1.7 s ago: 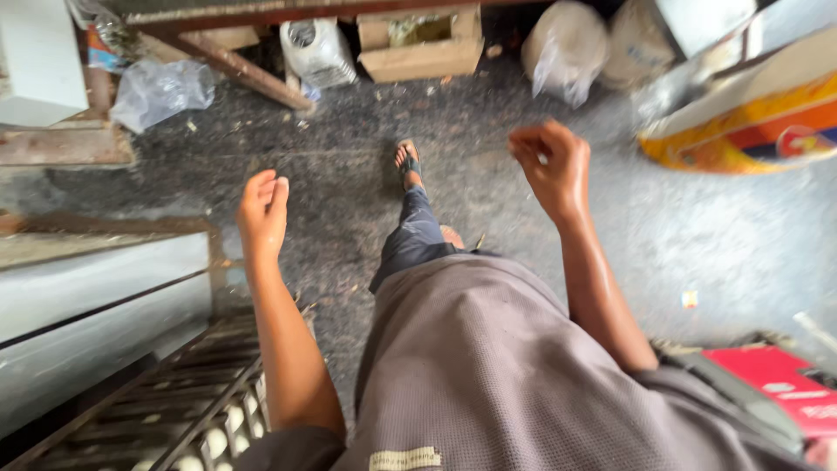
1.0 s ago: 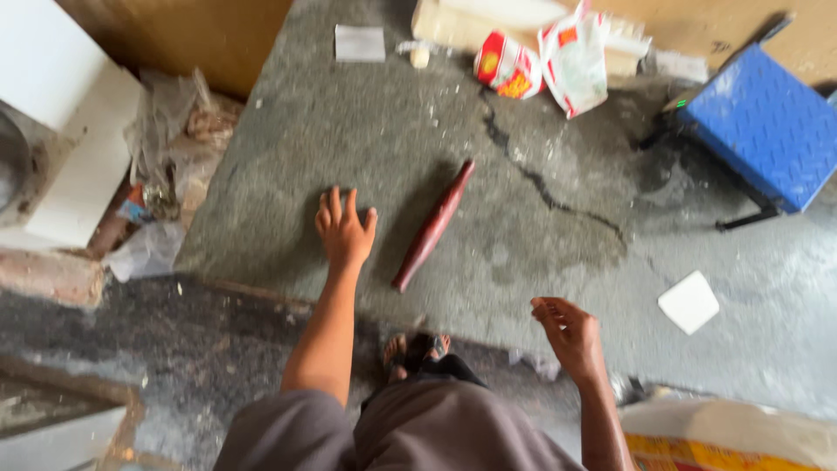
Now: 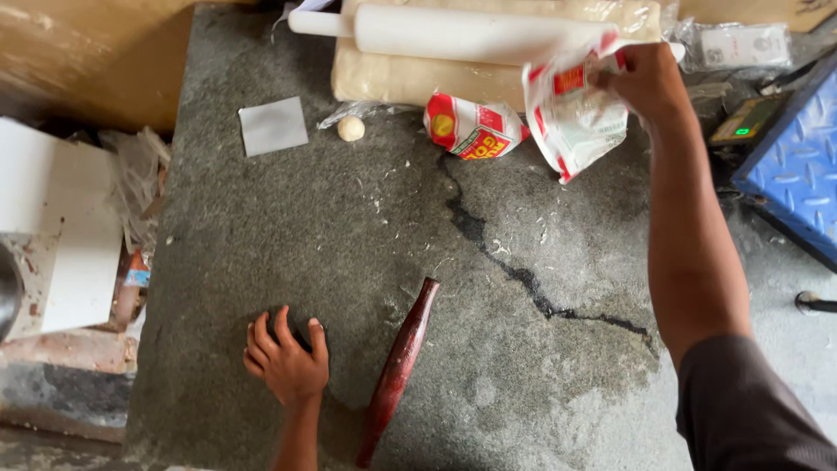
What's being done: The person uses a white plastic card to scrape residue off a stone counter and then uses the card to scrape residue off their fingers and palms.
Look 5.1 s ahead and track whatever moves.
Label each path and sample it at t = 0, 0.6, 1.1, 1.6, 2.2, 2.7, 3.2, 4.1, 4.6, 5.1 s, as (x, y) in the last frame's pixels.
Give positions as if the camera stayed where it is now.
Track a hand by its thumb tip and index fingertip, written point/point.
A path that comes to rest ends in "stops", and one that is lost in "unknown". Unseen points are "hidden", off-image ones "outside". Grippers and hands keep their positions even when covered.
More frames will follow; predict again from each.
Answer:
dark red wooden rolling pin: (399, 372) (399, 372) (399, 372) (399, 372) (426, 393) (441, 418) (381, 381) outside hidden hidden
flat white and red plastic packet: (575, 107) (445, 172) (246, 115) (255, 42) (272, 46) stops
red, white and yellow printed packet: (472, 127) (366, 139) (276, 149) (252, 47) hidden hidden hidden hidden hidden hidden
left hand: (314, 325)/(283, 314) (325, 329)/(298, 317) (319, 336)/(293, 321) (318, 332)/(289, 320) (330, 320)/(302, 303) (332, 323)/(308, 299) (295, 337)/(274, 322) (321, 319)/(300, 304) unknown
right hand: (590, 81)/(599, 73) (440, 127)/(446, 120) (280, 43)/(277, 40) outside (515, 311)/(518, 306) (473, 431)/(475, 376) (425, 423)/(434, 370) outside outside outside

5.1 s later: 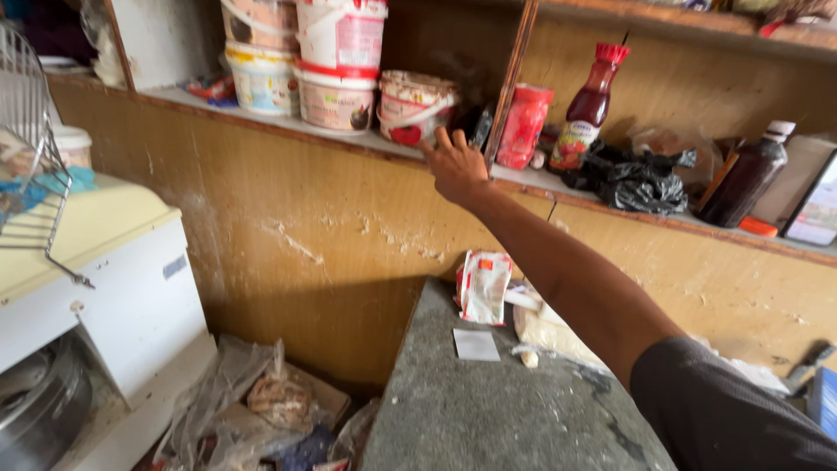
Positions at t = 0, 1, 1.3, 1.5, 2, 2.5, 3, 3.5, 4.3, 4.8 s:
blue platform weighing scale: (824, 400) (824, 400) (824, 400) (824, 400) (824, 400) (824, 400) (824, 400) outside outside outside
left hand: outside/(439, 450) outside outside outside outside outside outside outside outside outside
right hand: (437, 173)/(425, 145) outside outside outside outside outside outside outside outside outside

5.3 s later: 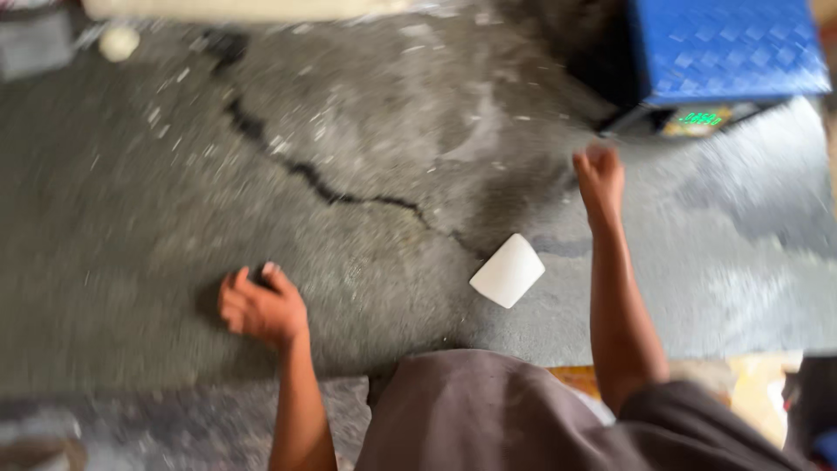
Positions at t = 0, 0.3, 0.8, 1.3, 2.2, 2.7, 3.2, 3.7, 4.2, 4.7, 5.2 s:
white plastic scraper card: (507, 271) (502, 256) (497, 241) (513, 260) (531, 253) (531, 253) (531, 253) (530, 265) (525, 276) (546, 263) (573, 275)
left hand: (271, 267)/(243, 271) (270, 261)/(246, 266) (271, 252)/(246, 256) (282, 255)/(253, 255) (441, 332)/(431, 316) (317, 299)/(290, 288) (311, 284)/(292, 279) (302, 271)/(281, 265) (280, 277)/(262, 271) (541, 298)/(509, 255) (557, 281)/(551, 263)
right hand: (576, 155)/(586, 157) (501, 241)/(517, 213) (481, 242)/(507, 197) (500, 286)/(524, 259) outside outside/(668, 469) (551, 274)/(591, 237) (525, 281)/(559, 257) (603, 193)/(602, 201) (662, 241)/(697, 217) (747, 281)/(762, 245)

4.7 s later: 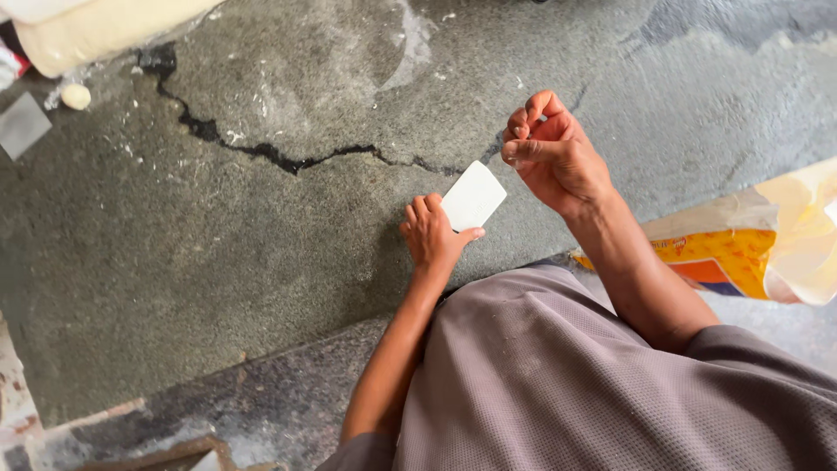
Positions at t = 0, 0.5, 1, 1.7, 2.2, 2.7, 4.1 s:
white plastic scraper card: (472, 198) (470, 202) (464, 243) (451, 229) (444, 235) (446, 240) (468, 238)
left hand: (480, 229)/(438, 201) (459, 213)/(450, 198) (474, 240)/(464, 223) (450, 234)/(445, 237) (443, 235)/(442, 235) (442, 241)/(436, 247) (468, 249)/(471, 230)
right hand: (512, 150)/(535, 119) (575, 163)/(582, 127) (501, 296)/(533, 285) (460, 307)/(480, 287) (466, 309)/(491, 287) (473, 313)/(495, 288) (510, 305)/(522, 309)

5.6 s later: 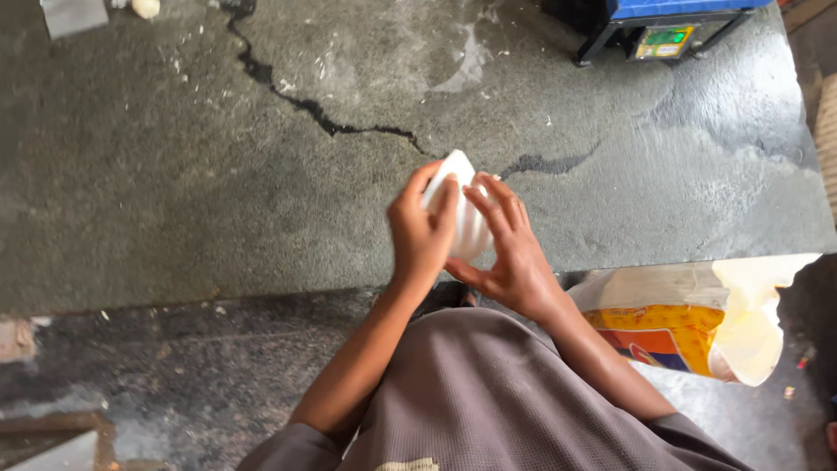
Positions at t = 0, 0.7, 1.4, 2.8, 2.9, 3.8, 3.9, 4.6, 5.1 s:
white plastic scraper card: (460, 203) (515, 196) (624, 149) (487, 11) (464, 58) (417, 82) (382, 140) outside (357, 7)
left hand: (452, 179)/(444, 164) (481, 172)/(480, 190) (294, 183)/(268, 176) (295, 170)/(271, 168) (292, 165)/(266, 165) (302, 167)/(280, 169) (295, 163)/(270, 163) (304, 166)/(285, 172) (312, 166)/(291, 172)
right hand: (456, 259)/(477, 195) (523, 181)/(519, 168) (620, 134)/(645, 122) (497, 40)/(497, 4) (478, 72)/(464, 47) (413, 80)/(422, 64) (381, 142)/(387, 123) outside (348, 14)/outside

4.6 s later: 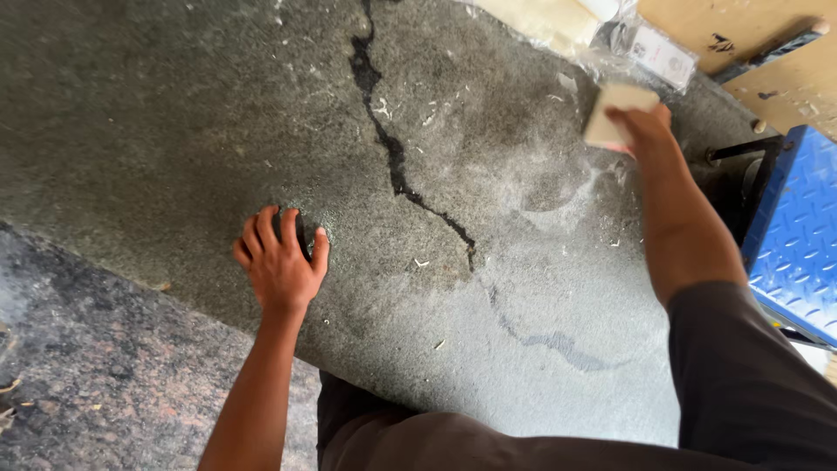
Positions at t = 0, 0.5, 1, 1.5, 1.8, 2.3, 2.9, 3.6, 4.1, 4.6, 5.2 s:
white plastic scraper card: (617, 116) (484, 115) (572, 79) (433, 121) (477, 201) (519, 204) (347, 46) outside (344, 62) (483, 232) (530, 282)
left hand: (317, 232)/(292, 217) (325, 237)/(298, 221) (319, 242)/(292, 226) (325, 242)/(297, 224) (326, 247)/(299, 229) (125, 223)/(76, 212) (20, 195)/outside (2, 190)/outside outside (20, 185)/(8, 175) (48, 183)/(31, 176)
right hand: (594, 110)/(616, 103) (473, 117)/(508, 91) (540, 88)/(557, 61) (420, 127)/(434, 88) (468, 198)/(483, 188) (498, 194)/(521, 188) (341, 53)/(373, 25) (355, 8)/outside (355, 77)/(352, 46) (471, 251)/(487, 224) (511, 279)/(532, 276)

